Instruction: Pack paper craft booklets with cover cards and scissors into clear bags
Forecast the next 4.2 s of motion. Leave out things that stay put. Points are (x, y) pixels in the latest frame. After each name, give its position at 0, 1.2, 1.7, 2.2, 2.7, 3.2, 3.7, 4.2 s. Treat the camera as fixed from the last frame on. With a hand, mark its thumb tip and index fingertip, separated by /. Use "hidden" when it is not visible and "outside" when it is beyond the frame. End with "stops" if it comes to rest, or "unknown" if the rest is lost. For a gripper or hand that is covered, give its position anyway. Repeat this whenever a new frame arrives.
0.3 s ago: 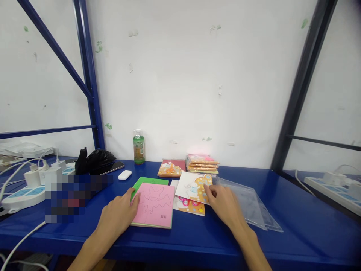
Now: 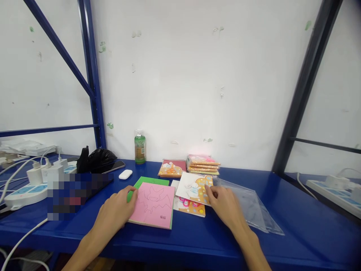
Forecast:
stack of colored craft sheets: (153, 205) (154, 186) (171, 198) (170, 197) (170, 196) (170, 194) stops
left hand: (136, 190)/(136, 192) (137, 179)/(138, 172) (157, 188)/(153, 182) (154, 190)/(152, 184) (154, 188)/(150, 189) (154, 188)/(150, 202) (152, 188)/(155, 199) (153, 190)/(148, 198)
right hand: (206, 185)/(212, 203) (195, 182)/(184, 198) (183, 192)/(179, 184) (185, 188)/(180, 187) (185, 186)/(180, 186) stops

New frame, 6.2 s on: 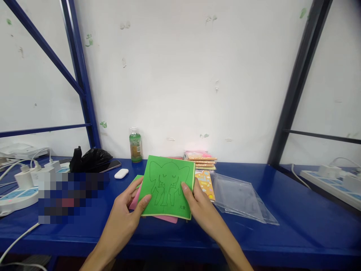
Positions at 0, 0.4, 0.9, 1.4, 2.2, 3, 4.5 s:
stack of colored craft sheets: (168, 187) (170, 188) (172, 192) (176, 196) stops
left hand: (153, 192)/(148, 175) (155, 194)/(152, 180) (155, 198)/(150, 182) (159, 206)/(156, 186) (165, 201)/(164, 181) (165, 197)/(166, 186) (166, 201)/(164, 184)
right hand: (183, 183)/(181, 179) (185, 186)/(182, 182) (184, 192)/(183, 186) (187, 193)/(186, 181) (188, 195)/(190, 175) stops

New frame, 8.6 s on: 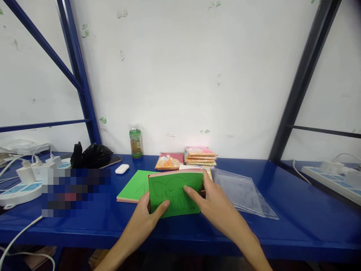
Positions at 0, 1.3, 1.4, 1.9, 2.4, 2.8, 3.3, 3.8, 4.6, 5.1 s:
stack of colored craft sheets: (176, 193) (176, 193) (176, 193) (164, 183) (161, 183) (161, 182) (161, 182) (161, 182) (160, 185) (168, 192)
orange rabbit cover card: (199, 169) (199, 169) (199, 169) (199, 169) (199, 169) (196, 181) (198, 171) (198, 169) (173, 182) (185, 197)
left hand: (169, 197)/(167, 185) (169, 196)/(167, 186) (170, 196)/(168, 186) (158, 186)/(158, 178) (156, 185)/(155, 176) (157, 186)/(154, 177) (155, 186)/(154, 176) (155, 185)/(153, 176) (157, 188)/(154, 175) (167, 198)/(168, 186)
right hand: (188, 186)/(190, 178) (188, 185)/(190, 177) (187, 186)/(190, 177) (208, 181)/(208, 182) (208, 183)/(213, 195) (205, 182)/(211, 195) (216, 166)/(217, 177) (216, 164)/(218, 175) (188, 180)/(186, 182) (192, 200)/(194, 206)

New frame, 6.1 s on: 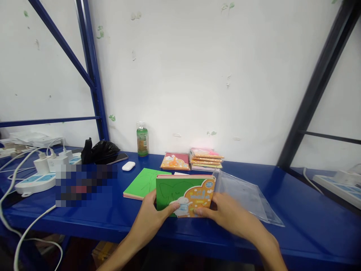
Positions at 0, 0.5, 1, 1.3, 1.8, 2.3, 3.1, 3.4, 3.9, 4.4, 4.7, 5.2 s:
orange rabbit cover card: (196, 199) (195, 198) (194, 197) (193, 195) (193, 195) (192, 195) (191, 194) stops
left hand: (180, 201)/(176, 191) (179, 199)/(175, 188) (178, 198)/(174, 188) (178, 197)/(173, 188) stops
right hand: (196, 209)/(192, 203) (196, 208)/(197, 208) (196, 208)/(197, 205) (194, 207)/(195, 204) (194, 205)/(195, 204) stops

